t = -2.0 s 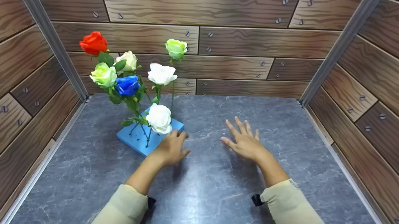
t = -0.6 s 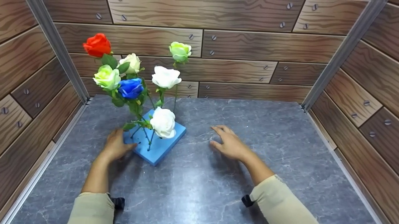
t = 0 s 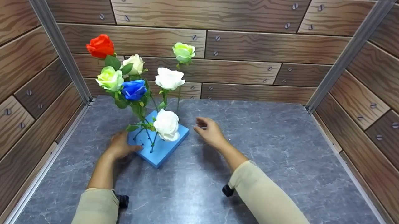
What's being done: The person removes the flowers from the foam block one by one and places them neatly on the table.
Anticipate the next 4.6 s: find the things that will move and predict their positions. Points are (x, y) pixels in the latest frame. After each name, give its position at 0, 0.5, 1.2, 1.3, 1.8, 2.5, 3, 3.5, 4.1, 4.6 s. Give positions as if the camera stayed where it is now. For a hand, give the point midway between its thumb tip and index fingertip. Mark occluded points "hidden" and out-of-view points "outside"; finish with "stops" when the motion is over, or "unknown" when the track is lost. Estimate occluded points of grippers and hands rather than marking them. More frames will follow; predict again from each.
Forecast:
light green rose: (184, 54) (184, 54) (184, 54) (184, 54) (186, 55) (188, 58) (201, 58) (204, 49) (202, 48) (202, 52)
right hand: (201, 126) (188, 126) (183, 123) (182, 123) (184, 122) (184, 123) (185, 121) (187, 119) (192, 122) (195, 125)

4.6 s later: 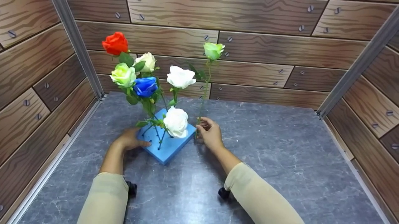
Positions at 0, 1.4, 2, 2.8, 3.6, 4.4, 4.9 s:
light green rose: (213, 52) (218, 65) (220, 74) (211, 93) (204, 108) stops
right hand: (203, 125) (212, 141) (216, 149) (215, 157) (212, 161) (212, 159) (209, 164)

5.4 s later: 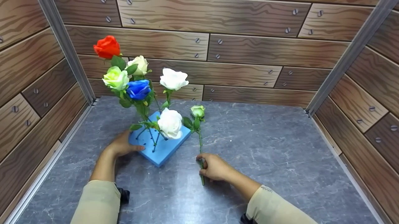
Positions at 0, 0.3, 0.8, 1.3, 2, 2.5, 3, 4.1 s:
white rose: (173, 80) (173, 80) (173, 80) (173, 80) (173, 80) (173, 80) (173, 80) (182, 82)
right hand: (204, 167) (204, 163) (200, 153) (186, 150) (170, 146) (165, 144) stops

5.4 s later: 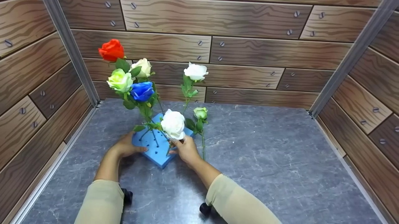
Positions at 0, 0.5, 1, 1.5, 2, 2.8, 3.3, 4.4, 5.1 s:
white rose: (196, 73) (197, 73) (196, 75) (197, 76) (200, 78) (207, 84) (204, 88) (212, 94) (216, 101)
right hand: (178, 141) (182, 142) (188, 143) (192, 144) (196, 146) (204, 151) (208, 154) (217, 157) (221, 157)

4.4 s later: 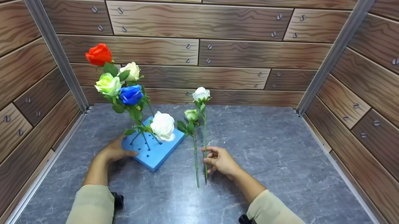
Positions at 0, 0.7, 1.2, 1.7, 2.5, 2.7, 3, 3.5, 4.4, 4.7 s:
white rose: (201, 95) (205, 103) (206, 109) (206, 113) stops
right hand: (208, 157) (213, 157) (216, 159) (217, 160) (217, 161) (217, 162) (217, 161) (216, 155) (195, 149) (184, 146)

